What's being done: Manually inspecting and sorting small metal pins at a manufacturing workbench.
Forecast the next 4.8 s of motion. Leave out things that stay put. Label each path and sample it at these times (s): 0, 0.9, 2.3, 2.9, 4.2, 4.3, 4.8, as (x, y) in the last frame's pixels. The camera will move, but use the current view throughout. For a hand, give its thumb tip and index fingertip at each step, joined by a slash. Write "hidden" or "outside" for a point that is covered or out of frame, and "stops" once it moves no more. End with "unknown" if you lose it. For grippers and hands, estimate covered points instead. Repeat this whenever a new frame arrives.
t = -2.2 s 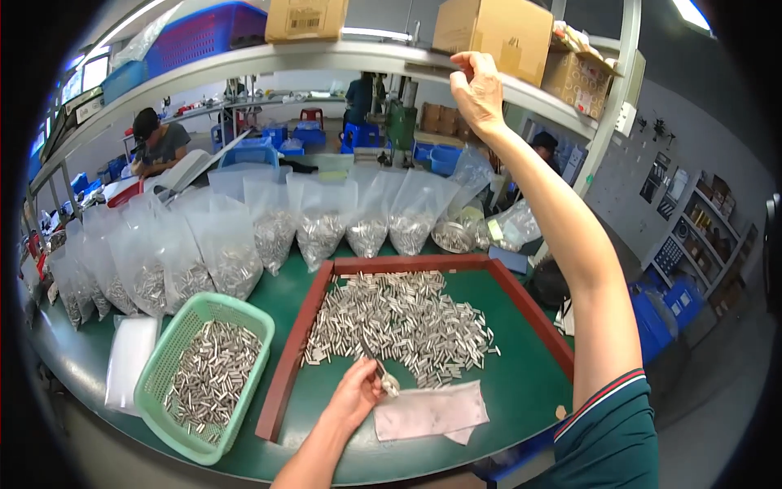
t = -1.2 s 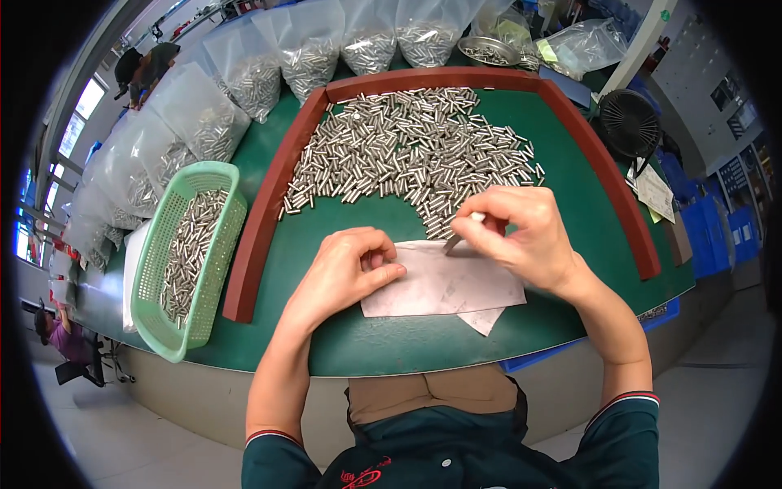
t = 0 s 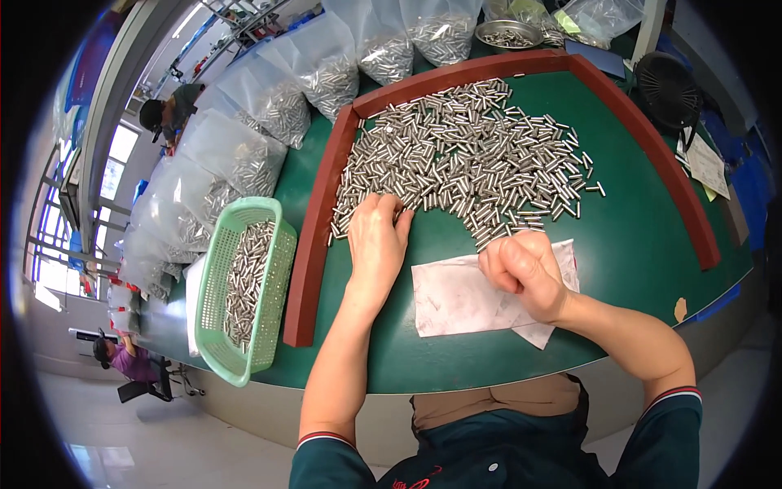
small metal pin: hidden (451, 247) (442, 240) (474, 266) (475, 277) stops
left hand: (402, 216)/(394, 212) (443, 239)/(442, 238) (430, 239)/(436, 234) (467, 267)/(465, 263) unknown
right hand: (500, 248)/(514, 285) (500, 218)/(518, 267) (502, 213)/(520, 265) (516, 206)/(529, 258) unknown

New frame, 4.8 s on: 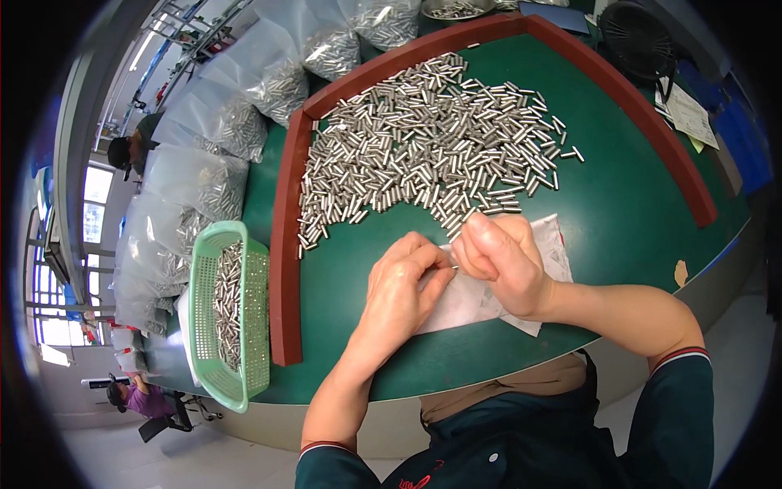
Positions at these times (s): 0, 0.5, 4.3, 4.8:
small metal pin: (453, 268) (411, 232) hidden hidden
left hand: (445, 270)/(438, 264) (400, 229)/(418, 223) (390, 223)/(382, 220) (383, 215)/(394, 205)
right hand: (473, 218)/(491, 269) (478, 204)/(503, 259) unknown

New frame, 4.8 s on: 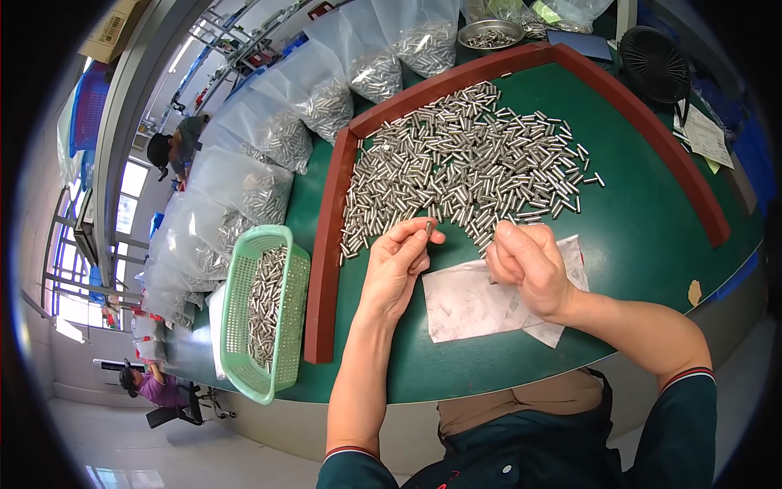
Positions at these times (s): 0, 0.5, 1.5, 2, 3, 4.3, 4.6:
left hand: (420, 230)/(430, 222) (398, 218)/(421, 232) (416, 231)/(422, 219) (415, 233)/(423, 227) (435, 224)/(424, 227) (406, 229)/(414, 231) (429, 238)/(429, 233)

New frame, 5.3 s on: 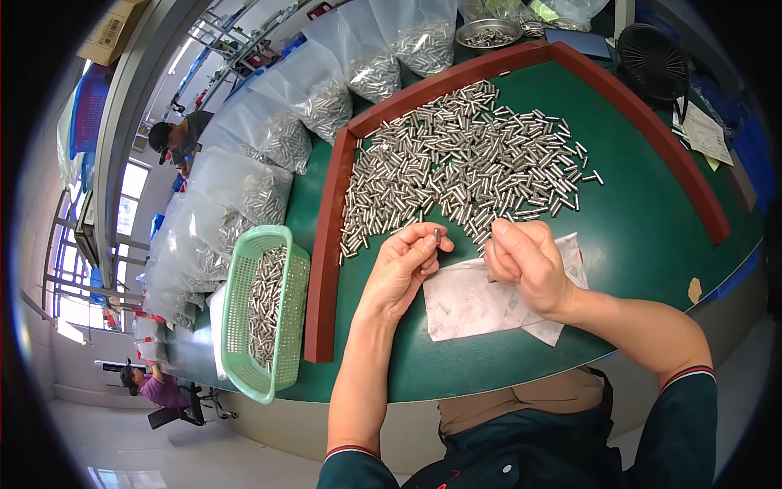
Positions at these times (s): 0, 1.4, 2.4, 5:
left hand: (429, 237)/(436, 233) (411, 232)/(413, 225) (404, 225)/(425, 222) (416, 223)/(407, 229)

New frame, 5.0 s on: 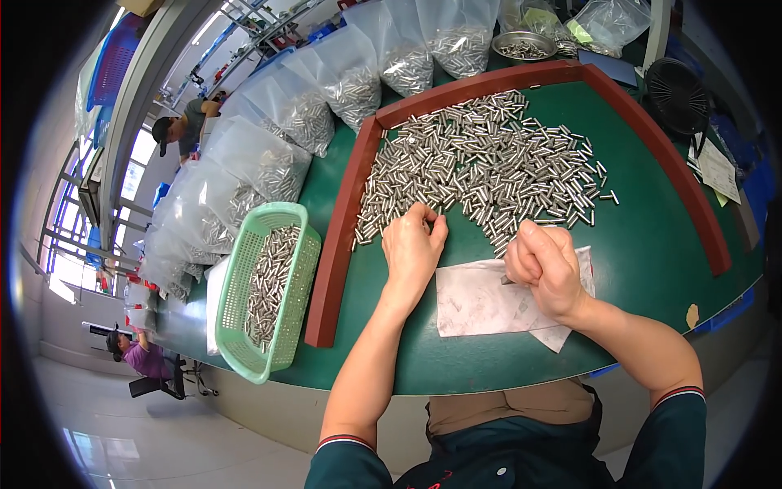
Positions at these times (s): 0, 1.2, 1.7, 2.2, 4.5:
left hand: (435, 220)/(426, 224) (435, 230)/(437, 227) (436, 223)/(442, 219) (425, 217)/(442, 218) (260, 223)/(258, 211)

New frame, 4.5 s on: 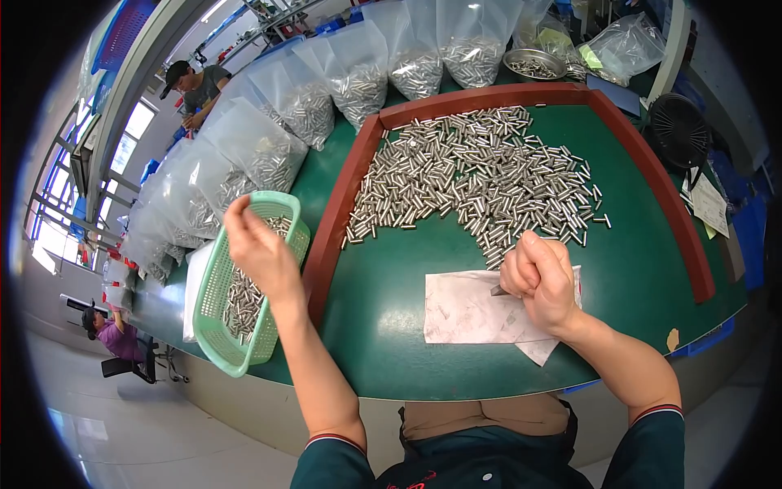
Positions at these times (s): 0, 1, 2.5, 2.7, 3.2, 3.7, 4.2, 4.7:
small metal pin: hidden hidden (480, 289) (479, 290) (479, 292) (479, 293) (480, 292) (451, 252)
left hand: (250, 211)/(249, 199) (411, 232)/(403, 227) (470, 290)/(464, 286) (473, 294)/(467, 290) (471, 296)/(465, 292) (471, 298)/(465, 292) (471, 292)/(468, 288) (446, 247)/(455, 247)

